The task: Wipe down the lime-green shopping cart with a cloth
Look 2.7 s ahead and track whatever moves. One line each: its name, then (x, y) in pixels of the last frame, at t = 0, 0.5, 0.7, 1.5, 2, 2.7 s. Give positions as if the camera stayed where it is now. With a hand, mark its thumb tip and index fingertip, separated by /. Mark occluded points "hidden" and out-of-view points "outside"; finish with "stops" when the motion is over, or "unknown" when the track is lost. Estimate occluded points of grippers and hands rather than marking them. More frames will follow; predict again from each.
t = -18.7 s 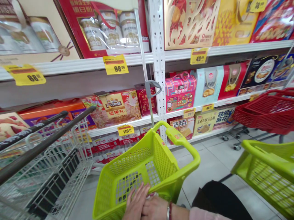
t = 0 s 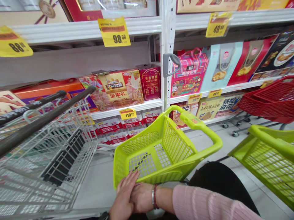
lime-green shopping cart: (158, 153) (155, 153) (155, 153) (154, 154) (152, 153) (151, 153)
pink and grey cloth: hidden hidden (149, 184) (165, 179) (158, 181) (178, 173)

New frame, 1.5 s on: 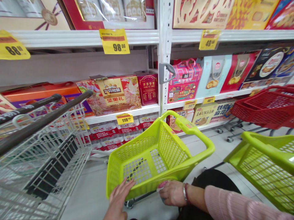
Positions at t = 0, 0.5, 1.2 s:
pink and grey cloth: (162, 188) (155, 190) (175, 181)
right hand: (164, 205)/(170, 204) (160, 204)/(165, 204) (179, 193)/(184, 197)

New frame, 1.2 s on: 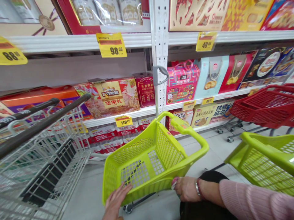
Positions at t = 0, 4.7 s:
pink and grey cloth: (175, 183) (153, 194)
right hand: (179, 196)/(184, 200) (151, 200)/(148, 199)

